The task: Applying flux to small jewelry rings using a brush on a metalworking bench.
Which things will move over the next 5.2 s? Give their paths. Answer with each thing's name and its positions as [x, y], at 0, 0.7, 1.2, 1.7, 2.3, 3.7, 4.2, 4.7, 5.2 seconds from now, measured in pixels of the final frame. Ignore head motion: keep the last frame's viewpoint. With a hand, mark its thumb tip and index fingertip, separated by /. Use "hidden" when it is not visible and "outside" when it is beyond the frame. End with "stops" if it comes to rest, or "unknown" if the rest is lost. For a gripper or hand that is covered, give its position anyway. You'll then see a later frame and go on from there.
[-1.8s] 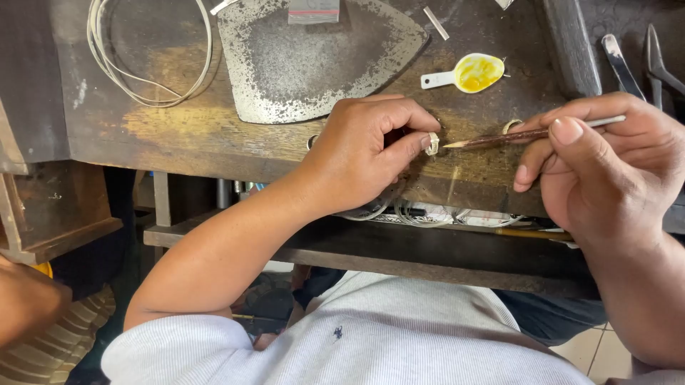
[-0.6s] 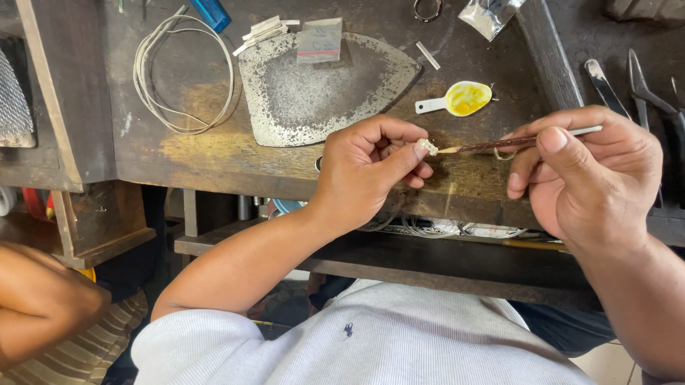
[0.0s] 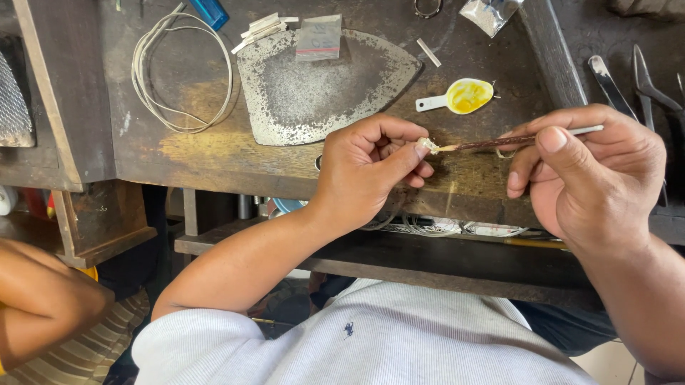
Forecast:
thin brown-handled flux brush: [521, 139] [528, 143] [525, 143] [525, 142] [526, 144] [526, 145] [537, 141] [528, 135] [537, 135]
left hand: [424, 148]/[426, 140] [426, 151]/[426, 148] [426, 152]/[426, 149] [425, 152]/[426, 149] [427, 152]/[427, 149] [427, 152]/[424, 152] stops
right hand: [547, 130]/[533, 134] [556, 135]/[541, 138] [551, 136]/[537, 137] [550, 135]/[536, 135] [553, 138]/[537, 138] [553, 138]/[538, 141] [564, 133]/[553, 136] [537, 133]/[533, 130] [546, 136]/[552, 133]

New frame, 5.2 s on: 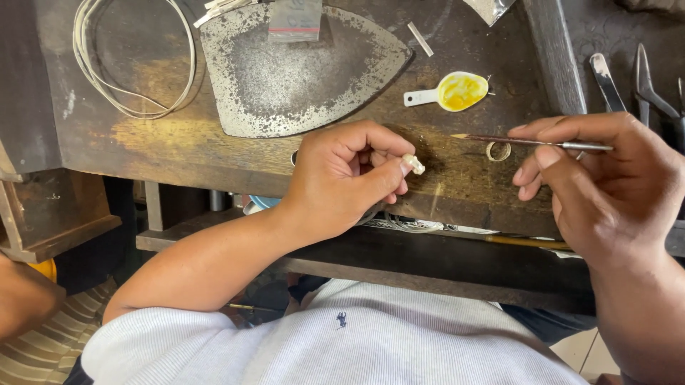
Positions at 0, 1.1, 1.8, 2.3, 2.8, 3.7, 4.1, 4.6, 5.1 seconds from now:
ornate silver ring: [414, 164] [421, 204] [418, 203] [419, 203] [417, 177] [411, 178] [411, 183] [416, 199] [415, 199]
thin brown-handled flux brush: [532, 142] [569, 54] [546, 62] [547, 72] [533, 100] [503, 156] [502, 152] stops
left hand: [409, 163]/[409, 160] [414, 194]/[430, 191] [412, 193]/[428, 193] [410, 193]/[425, 191] [415, 180]/[422, 174] [403, 173]/[400, 186] [401, 177]/[397, 191] [405, 193]/[400, 202] [405, 192]/[400, 201]
right hand: [542, 144]/[549, 141] [572, 56]/[571, 46] [551, 48]/[545, 59] [565, 57]/[538, 70] unknown

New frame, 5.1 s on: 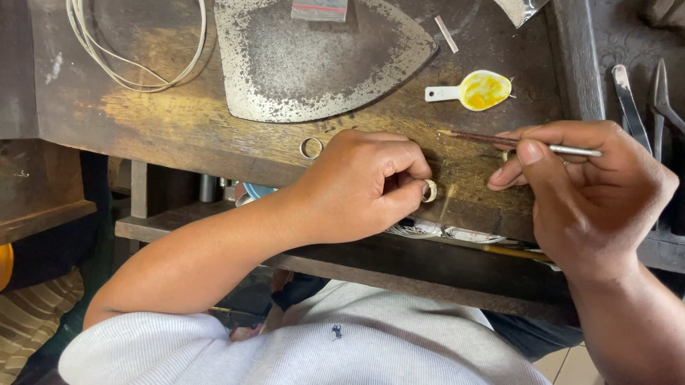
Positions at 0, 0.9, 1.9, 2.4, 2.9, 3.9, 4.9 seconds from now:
ornate silver ring: [429, 190] [429, 191] [430, 192] [433, 158] stops
thin brown-handled flux brush: [520, 142] [543, 156] [521, 145] [538, 153] [528, 155] stops
left hand: [419, 183]/[414, 192] [420, 183]/[419, 187] [420, 184]/[418, 189] [423, 153]/[422, 167] [426, 151]/[427, 165] [429, 151]/[431, 162] [430, 154]/[430, 159]
right hand: [525, 139]/[526, 138] [552, 150]/[556, 152] [528, 139]/[528, 140] [557, 155]/[548, 151] [542, 158]/[536, 151] [539, 160]/[535, 154] [539, 161]/[534, 157]

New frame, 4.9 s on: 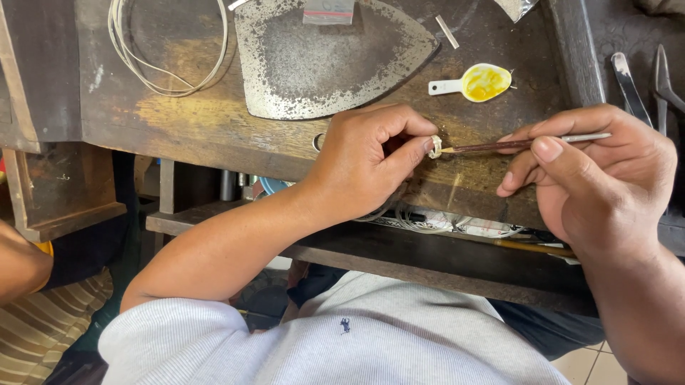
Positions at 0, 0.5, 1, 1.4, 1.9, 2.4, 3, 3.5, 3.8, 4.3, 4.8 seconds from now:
thin brown-handled flux brush: [526, 143] [526, 144] [528, 142] [526, 145] [527, 145] [550, 136] [548, 138] [534, 147] stops
left hand: [430, 141]/[430, 145] [430, 140]/[431, 143] [430, 141]/[433, 143] [431, 142]/[434, 142] [432, 142]/[435, 141] [428, 141]/[434, 140] [426, 141]/[426, 149] [428, 148]/[420, 156] stops
right hand: [536, 144]/[531, 142] [539, 144]/[533, 141] [539, 143]/[536, 141] [537, 146]/[533, 143] [542, 145]/[537, 142] [572, 130]/[565, 136] [570, 130]/[562, 139] [553, 143]/[549, 146] [543, 145]/[540, 145] stops

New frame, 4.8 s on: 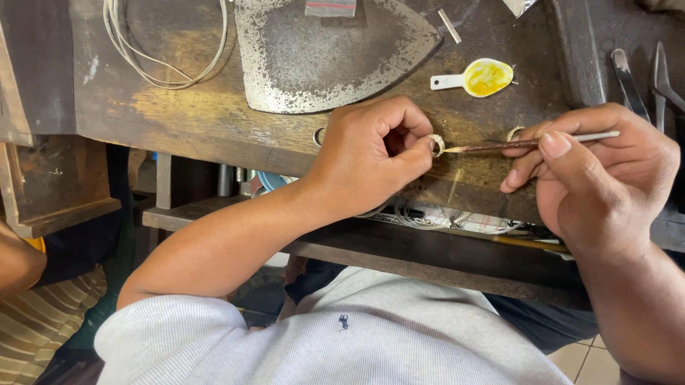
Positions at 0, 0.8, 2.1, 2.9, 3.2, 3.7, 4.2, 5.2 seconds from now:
ornate silver ring: [436, 145] [434, 143] [422, 178] [419, 171] [419, 171] [415, 181] stops
thin brown-handled flux brush: [531, 142] [543, 141] [548, 123] [519, 154] [512, 158] [514, 166] [504, 170] [503, 168]
left hand: [431, 144]/[421, 152] [430, 136]/[435, 135] [417, 190]/[417, 179] [420, 185]/[414, 177] [421, 185]/[415, 177] [410, 180]/[415, 172] stops
right hand: [548, 140]/[543, 140] [561, 138]/[553, 139] [573, 122]/[561, 123] [541, 149]/[535, 146] [531, 155]/[527, 150] [532, 159]/[529, 156] [517, 166]/[512, 157] [514, 164]/[511, 158]

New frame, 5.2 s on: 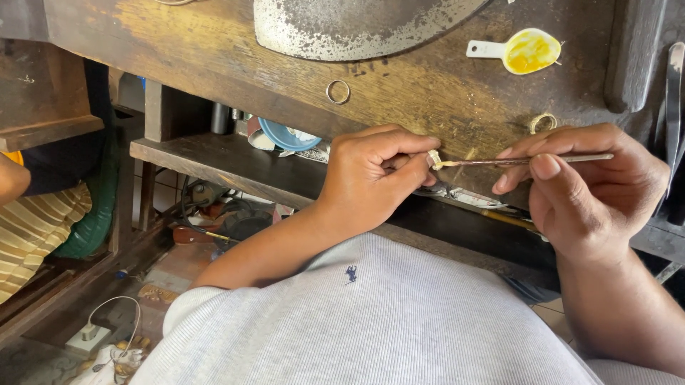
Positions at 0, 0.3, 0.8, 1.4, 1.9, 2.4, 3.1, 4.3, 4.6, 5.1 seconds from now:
thin brown-handled flux brush: [527, 160] [527, 160] [527, 160] [526, 161] [529, 162] [527, 161] [538, 160] [579, 124] [557, 166] [525, 190]
right hand: [540, 159]/[537, 151] [541, 159]/[538, 150] [540, 158]/[539, 150] [542, 157]/[539, 151] [543, 157]/[543, 151] [542, 157]/[539, 153] [556, 160]/[557, 152] [595, 116]/[594, 125] [573, 173]/[567, 173] [511, 213]/[505, 225]

